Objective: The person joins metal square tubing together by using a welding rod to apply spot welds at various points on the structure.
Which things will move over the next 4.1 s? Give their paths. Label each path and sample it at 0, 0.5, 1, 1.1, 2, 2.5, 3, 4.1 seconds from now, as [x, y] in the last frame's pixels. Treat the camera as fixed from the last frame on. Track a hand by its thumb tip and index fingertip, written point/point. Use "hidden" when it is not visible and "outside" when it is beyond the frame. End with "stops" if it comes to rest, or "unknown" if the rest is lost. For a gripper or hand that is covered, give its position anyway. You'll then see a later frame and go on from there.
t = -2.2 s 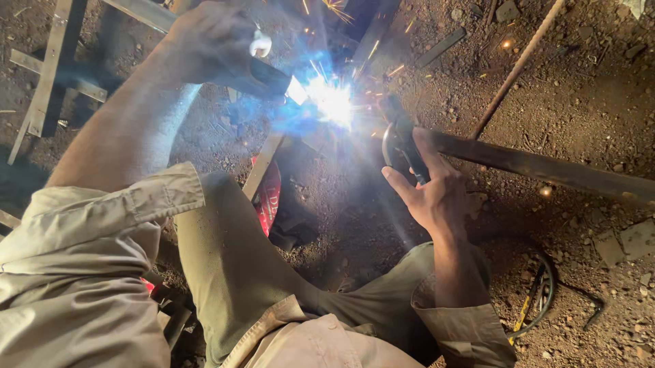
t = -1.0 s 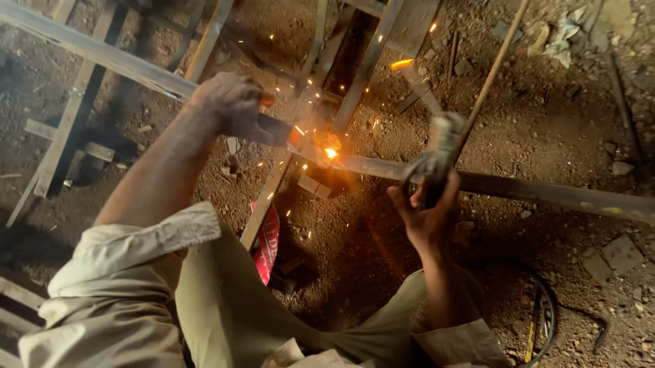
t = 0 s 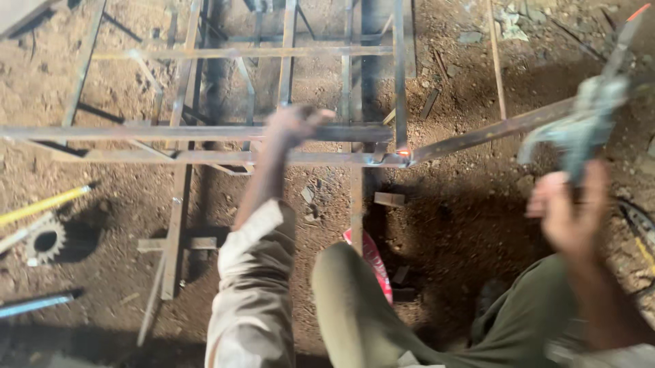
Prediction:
welding electrode holder with rod: [583, 133] [428, 22] [384, 69] [383, 67] [388, 72] stops
left hand: [329, 118]/[312, 111] [288, 102]/[268, 114] [289, 106]/[272, 116] stops
right hand: [555, 180]/[568, 169] [432, 54]/[443, 23] [391, 83]/[394, 78] [390, 83]/[394, 79] [392, 88]/[402, 75] [391, 88]/[401, 75] [390, 88]/[401, 76] [388, 87]/[397, 77]

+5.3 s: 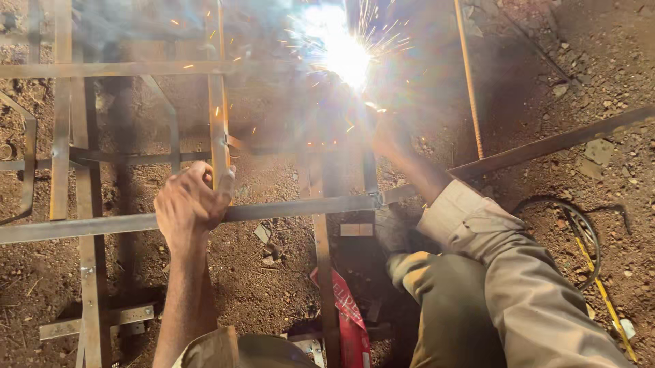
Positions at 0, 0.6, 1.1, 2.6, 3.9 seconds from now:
welding electrode holder with rod: [355, 104] [350, 100] [353, 104] [400, 81] [276, 138]
left hand: [229, 171]/[209, 179] [229, 173]/[203, 175] [230, 170]/[211, 184] [175, 170]/[187, 182] [189, 169]/[199, 184]
right hand: [354, 112]/[360, 110] [361, 120]/[370, 100] [356, 120]/[366, 106] [410, 100]/[405, 89] [282, 165]/[275, 129]

